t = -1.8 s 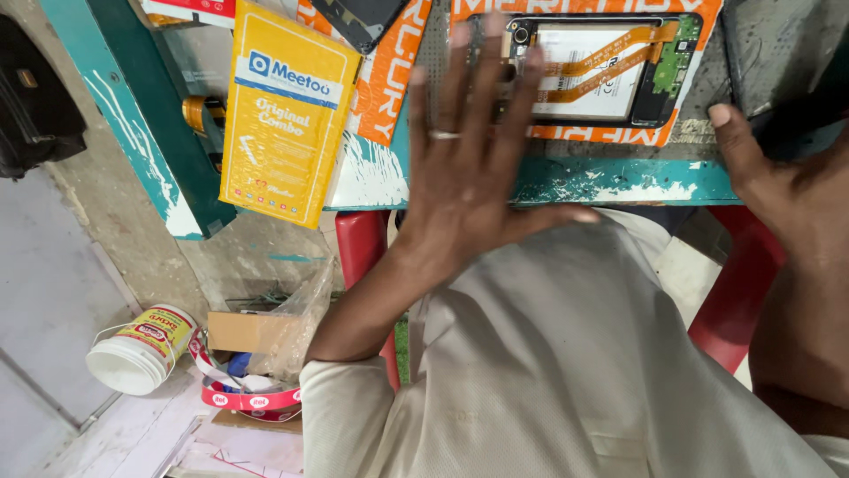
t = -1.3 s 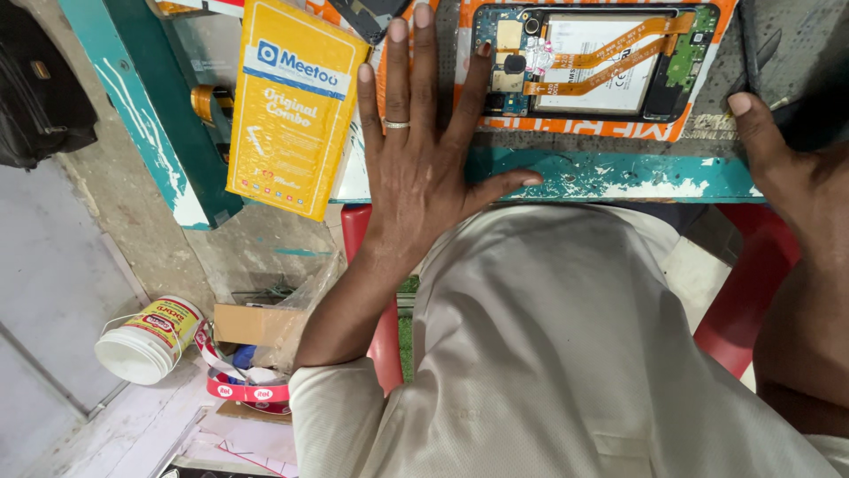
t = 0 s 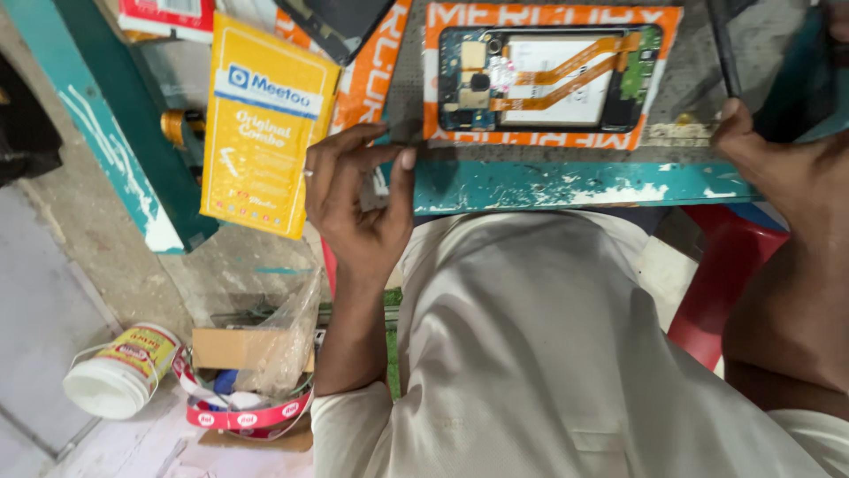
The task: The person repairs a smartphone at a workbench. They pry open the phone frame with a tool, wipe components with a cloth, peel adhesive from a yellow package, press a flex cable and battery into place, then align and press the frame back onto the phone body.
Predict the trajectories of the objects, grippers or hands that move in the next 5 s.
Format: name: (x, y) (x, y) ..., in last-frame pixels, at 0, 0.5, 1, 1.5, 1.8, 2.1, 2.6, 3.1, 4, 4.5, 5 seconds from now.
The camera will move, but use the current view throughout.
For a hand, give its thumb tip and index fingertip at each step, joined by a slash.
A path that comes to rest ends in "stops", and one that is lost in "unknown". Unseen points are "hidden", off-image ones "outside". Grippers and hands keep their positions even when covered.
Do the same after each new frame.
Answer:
black plastic phone mid-frame: (769, 66) (736, 117) (577, 218) (564, 128) (562, 131) (570, 132) (573, 123) (572, 120) (654, 83) (566, 72) (548, 77)
green and black brush: hidden outside outside outside outside (697, 114) (710, 100) (692, 117) outside hidden hidden
left hand: (404, 149)/(391, 148) (407, 156)/(385, 154) (514, 189)/(524, 78) (533, 83)/(557, 5) (536, 83)/(560, 10) (549, 85)/(576, 15) (548, 90)/(569, 24) (554, 85)/(577, 16) (577, 56)/outside (447, 137)/(383, 58) (473, 137)/(430, 57)
right hand: (735, 126)/(806, 68) outside/(690, 144) (693, 244)/(556, 202) outside outside (640, 110)/(665, 107) (658, 79)/(682, 71) (641, 111)/(670, 101) (813, 118)/(624, 129) (606, 133)/(631, 33) (596, 144)/(603, 5)

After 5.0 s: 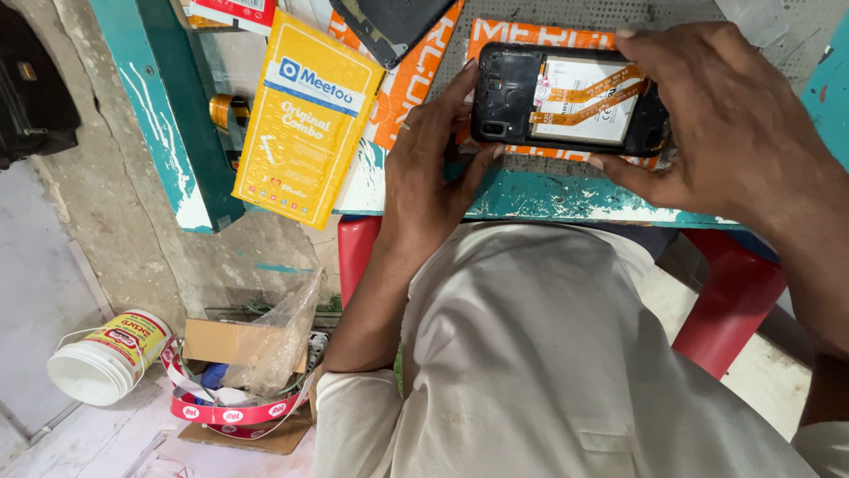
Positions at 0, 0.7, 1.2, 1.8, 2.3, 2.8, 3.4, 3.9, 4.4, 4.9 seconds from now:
opened smartphone body with battery and orange flex cables: (573, 98) (570, 98) (572, 100) (574, 94) (580, 98) (582, 98) (583, 100) (570, 99) (563, 116) (564, 119)
black plastic phone mid-frame: (574, 98) (573, 98) (575, 99) (583, 88) (696, 67) (698, 75) (601, 108) (590, 99) (584, 113) (586, 115)
left hand: (499, 148)/(469, 71) (500, 144)/(467, 66) (500, 147)/(468, 69) (487, 141)/(446, 70) (516, 111)/(518, 77) (497, 108)/(511, 80) (484, 82)/(485, 77) (507, 132)/(486, 96) (525, 152)/(515, 121) (517, 151)/(518, 123)
right hand: (613, 165)/(631, 39) (590, 161)/(581, 40) (586, 155)/(582, 52) (600, 148)/(620, 43) (689, 143)/(686, 116) (679, 155)/(701, 90) (611, 154)/(621, 70) (566, 139)/(575, 79) (516, 82)/(513, 67) (534, 85)/(525, 75)

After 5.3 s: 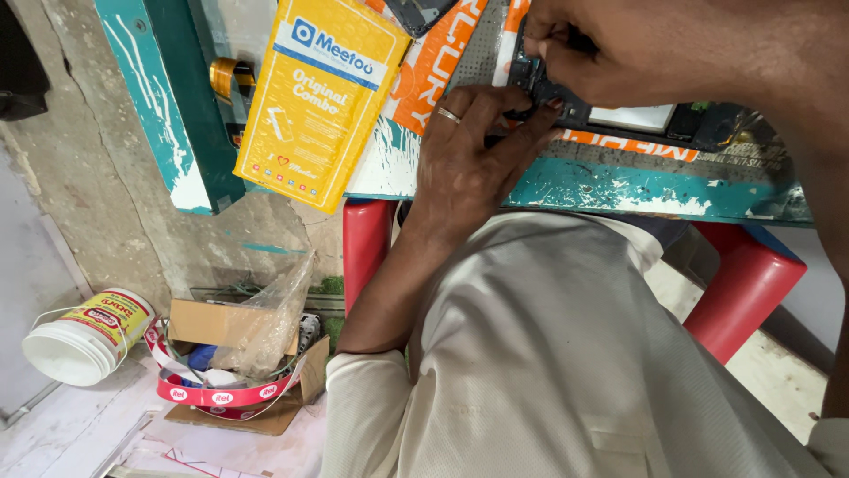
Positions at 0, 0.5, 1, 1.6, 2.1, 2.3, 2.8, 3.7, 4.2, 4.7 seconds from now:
opened smartphone body with battery and orange flex cables: (618, 101) (619, 104) (619, 97) (619, 88) (630, 77) stops
black plastic phone mid-frame: (637, 98) (637, 101) (580, 75) (636, 88) (639, 85) (652, 80) (652, 80) (641, 78) (654, 86) (660, 101)
small black fingerprint sensor with flex cable: hidden hidden hidden hidden hidden (587, 102) (577, 100) (591, 72) (600, 78) (587, 117)
left hand: (549, 131)/(553, 101) (549, 132)/(553, 100) (548, 136)/(551, 108) (552, 138)/(548, 93) (592, 149)/(547, 37) (575, 131)/(568, 89) (550, 95)/(557, 95) (568, 137)/(528, 52) (566, 115)/(536, 58) (568, 139)/(572, 88)
right hand: (566, 60)/(554, 63) (547, 61)/(548, 56) (540, 86)/(540, 37) (581, 35)/(580, 18) (609, 73)/(644, 57) (615, 106)/(638, 72) (595, 123)/(606, 101) (615, 85)/(618, 78) (615, 87)/(628, 77) (603, 127)/(618, 116)

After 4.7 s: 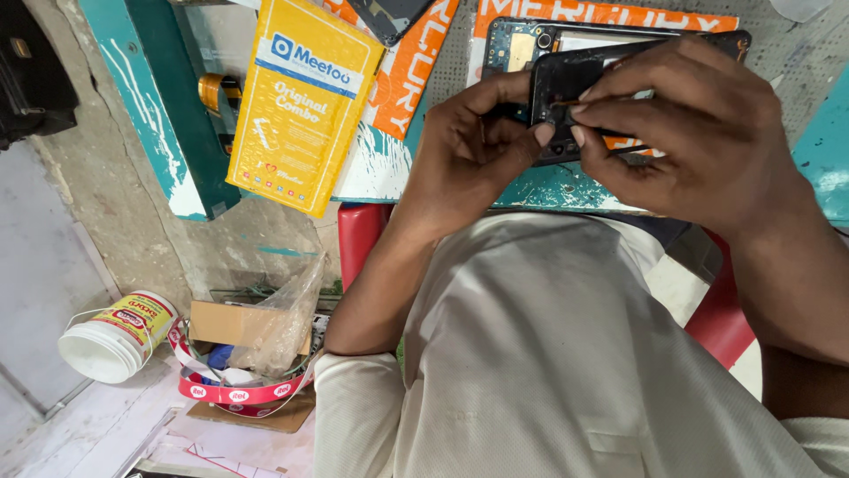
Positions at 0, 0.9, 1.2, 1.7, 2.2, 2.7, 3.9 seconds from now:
opened smartphone body with battery and orange flex cables: (604, 69) (604, 69) (604, 69) (604, 69) (604, 69) (573, 68) (583, 75)
black plastic phone mid-frame: (634, 96) (615, 100) (614, 105) (605, 109) (608, 81) (584, 70) (586, 75)
small black fingerprint sensor with flex cable: (561, 114) (544, 112) (552, 116) (541, 111) (542, 76) (530, 76) (523, 67)
left hand: (548, 137)/(549, 86) (531, 102)/(533, 72) (533, 105)/(534, 80) (523, 101)/(523, 80) (487, 134)/(449, 44) (502, 136)/(477, 24) (503, 138)/(482, 19)
right hand: (579, 124)/(590, 112) (555, 127)/(562, 114) (556, 139)/(571, 96) (564, 173)/(553, 130) (564, 158)/(547, 97) (551, 149)/(541, 93) (622, 150)/(655, 35)

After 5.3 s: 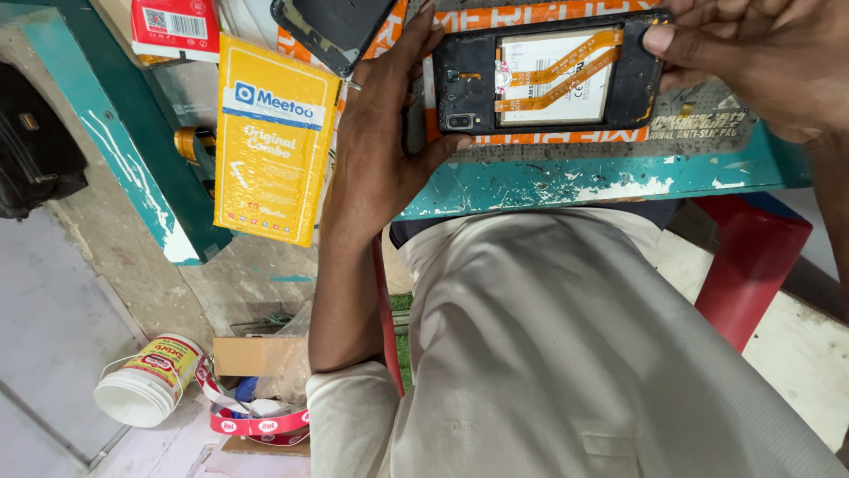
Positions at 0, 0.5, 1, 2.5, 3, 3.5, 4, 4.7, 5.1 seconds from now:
opened smartphone body with battery and orange flex cables: (549, 76) (554, 81) (561, 85) (554, 97) (562, 126) (502, 130) (571, 149) (573, 148) (630, 118)
black plastic phone mid-frame: (549, 76) (555, 81) (561, 86) (550, 94) (558, 123) (501, 128) (567, 141) (584, 167) (636, 129)
small black fingerprint sensor with flex cable: (467, 77) (472, 83) (479, 79) (499, 47) (542, 78) (599, 41) (573, 61) stops
left hand: (463, 144)/(418, 21) (463, 144)/(418, 14) (466, 142)/(410, 5) (500, 109)/(505, 102) (535, 144)/(536, 116) (475, 144)/(470, 112) (535, 194)/(530, 138) (534, 191)/(594, 125) (562, 144)/(562, 98)
right hand: (659, 25)/(662, 13) (650, 55)/(648, 21) (655, 56)/(654, 21) (659, 114)/(659, 75) (553, 100)/(578, 80) (612, 47)/(625, 37) (658, 86)/(637, 56) (610, 206)/(650, 141) (723, 132)/(722, 96)

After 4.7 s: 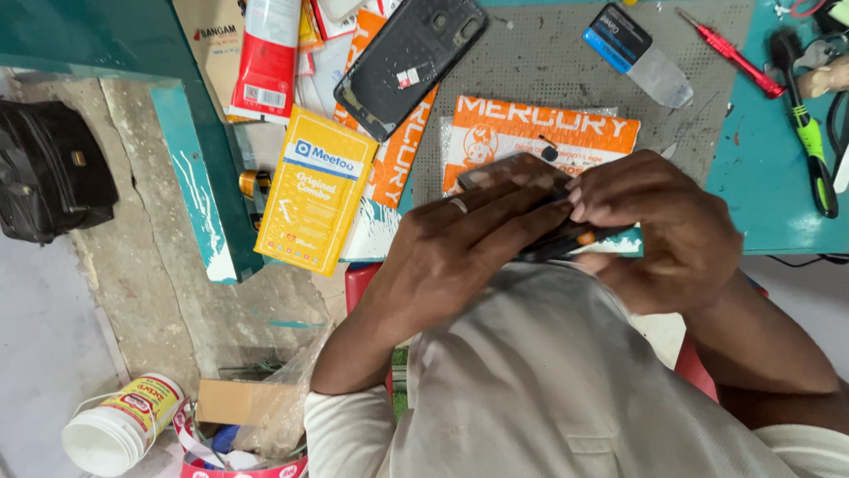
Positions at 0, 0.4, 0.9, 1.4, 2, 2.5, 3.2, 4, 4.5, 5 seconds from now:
opened smartphone body with battery and orange flex cables: (544, 212) (585, 195) (544, 186) (544, 173) (549, 126) (531, 131) (527, 120) (516, 114) (556, 151) (552, 170)
black plastic phone mid-frame: (550, 226) (587, 202) (544, 192) (544, 175) (549, 126) (531, 131) (527, 120) (516, 114) (556, 151) (552, 170)
left hand: (516, 241)/(556, 196) (538, 209)/(536, 177) (515, 198)/(526, 177) (514, 187)/(515, 172) (482, 141)/(496, 133) (480, 167)/(489, 149) (514, 210)/(483, 144) (532, 221)/(479, 146) (511, 239)/(501, 161) (532, 255)/(502, 201)
right hand: (570, 255)/(595, 211) (641, 208)/(644, 185) (549, 198)/(565, 180) (544, 177)/(561, 161) (572, 168)/(583, 167) (604, 177)/(600, 168) (603, 191)/(608, 183) (574, 202)/(581, 198) (565, 236)/(568, 220) (585, 199)/(599, 185)

